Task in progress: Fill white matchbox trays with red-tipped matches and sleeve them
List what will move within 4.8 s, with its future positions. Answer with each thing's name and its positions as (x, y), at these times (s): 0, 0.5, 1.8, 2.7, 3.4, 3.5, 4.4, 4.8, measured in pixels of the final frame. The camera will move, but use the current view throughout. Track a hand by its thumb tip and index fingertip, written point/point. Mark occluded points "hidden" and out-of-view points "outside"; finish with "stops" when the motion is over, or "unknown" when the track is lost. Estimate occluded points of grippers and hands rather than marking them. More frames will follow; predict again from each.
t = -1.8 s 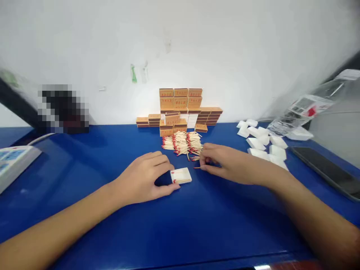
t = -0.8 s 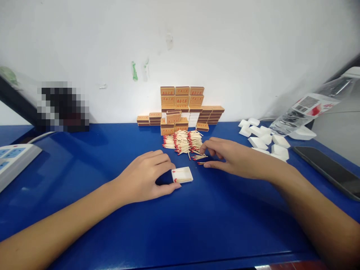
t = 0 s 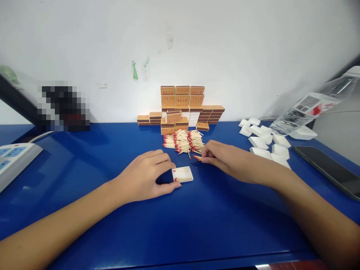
white matchbox tray: (183, 175) (183, 175) (182, 174) (179, 168) stops
bunch of red-tipped matches: (200, 159) (184, 176) (182, 174) hidden hidden hidden hidden hidden
single red-tipped match: hidden (193, 197) (193, 197) (193, 197) (197, 183) (199, 181) (194, 165) (196, 166)
right hand: (199, 158)/(210, 163) (189, 173)/(191, 178) (194, 176)/(198, 179) (192, 184)/(197, 188) (202, 182)/(198, 187) (205, 181)/(200, 187) (199, 167)/(204, 174) (198, 166)/(198, 169)

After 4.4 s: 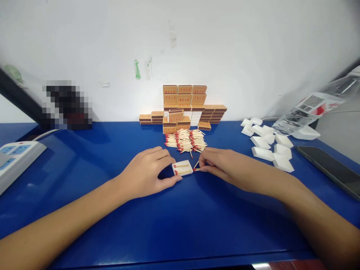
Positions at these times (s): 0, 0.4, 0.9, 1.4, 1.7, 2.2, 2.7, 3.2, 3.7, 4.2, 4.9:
bunch of red-tipped matches: (198, 170) (198, 168) (199, 166) (199, 164) (199, 164) (184, 169) (185, 171) hidden hidden hidden hidden
right hand: (201, 166)/(206, 172) (200, 165)/(200, 168) (202, 164)/(207, 170) (199, 164)/(205, 167) (202, 162)/(207, 169) (191, 166)/(191, 169) (194, 166)/(194, 168) (195, 162)/(194, 166) (197, 150)/(185, 148) (188, 150)/(189, 150) (194, 148)/(195, 151)

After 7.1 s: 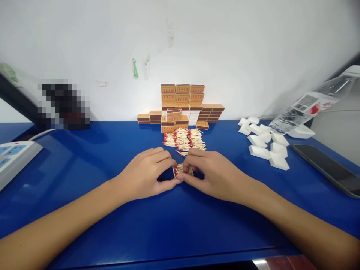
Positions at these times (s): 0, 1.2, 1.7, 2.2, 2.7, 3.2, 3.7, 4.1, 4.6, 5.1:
white matchbox tray: (182, 172) (181, 172) (183, 172) (184, 176) stops
left hand: (180, 177)/(176, 169) (181, 180)/(174, 170) (181, 180)/(176, 170) (181, 185)/(176, 174) stops
right hand: (181, 174)/(188, 174) (185, 174)/(189, 178) (188, 170)/(188, 172) (187, 171)/(189, 173) (186, 171)/(189, 172) (185, 178)/(189, 180) (190, 154)/(193, 156) (187, 152)/(190, 156) (185, 156)/(188, 158) (188, 158)/(193, 162)

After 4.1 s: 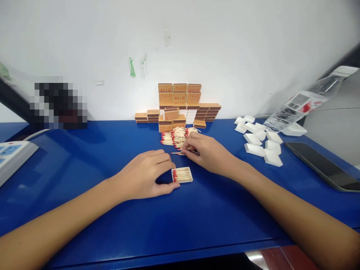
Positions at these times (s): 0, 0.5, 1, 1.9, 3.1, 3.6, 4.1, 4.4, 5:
right hand: (184, 150)/(187, 154) (182, 154)/(186, 156) (185, 156)/(190, 159) (184, 152)/(188, 152) (183, 155)/(187, 153) (185, 152)/(189, 156) (188, 157)/(190, 160) (185, 159)/(188, 162) (183, 155)/(188, 158)

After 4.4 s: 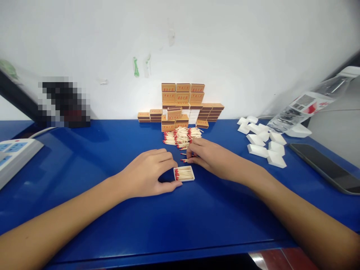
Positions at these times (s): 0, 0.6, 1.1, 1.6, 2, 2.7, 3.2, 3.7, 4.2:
bunch of red-tipped matches: (187, 160) (186, 157) (188, 155) (182, 170) (183, 171) hidden hidden hidden hidden
bunch of red-tipped matches: hidden hidden hidden hidden hidden hidden hidden (198, 154) (183, 169)
right hand: (188, 159)/(190, 162) (186, 155)/(191, 158) (190, 154)/(196, 159) (189, 165)/(186, 171) (188, 168)/(189, 171) (184, 172)/(189, 175) (186, 162)/(196, 171) (198, 159)/(204, 161) (187, 165)/(189, 167)

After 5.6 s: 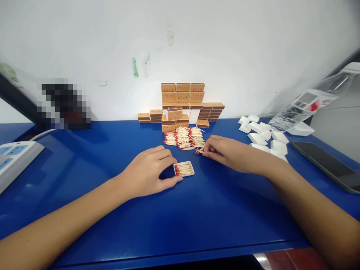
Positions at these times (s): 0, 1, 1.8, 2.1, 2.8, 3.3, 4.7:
bunch of red-tipped matches: (200, 151) (185, 168) hidden hidden hidden hidden hidden
right hand: (203, 151)/(208, 156) (187, 164)/(192, 165) (189, 165)/(192, 167) (185, 168)/(189, 168) (185, 169)/(193, 172) (185, 168)/(185, 172) (206, 148)/(205, 152)

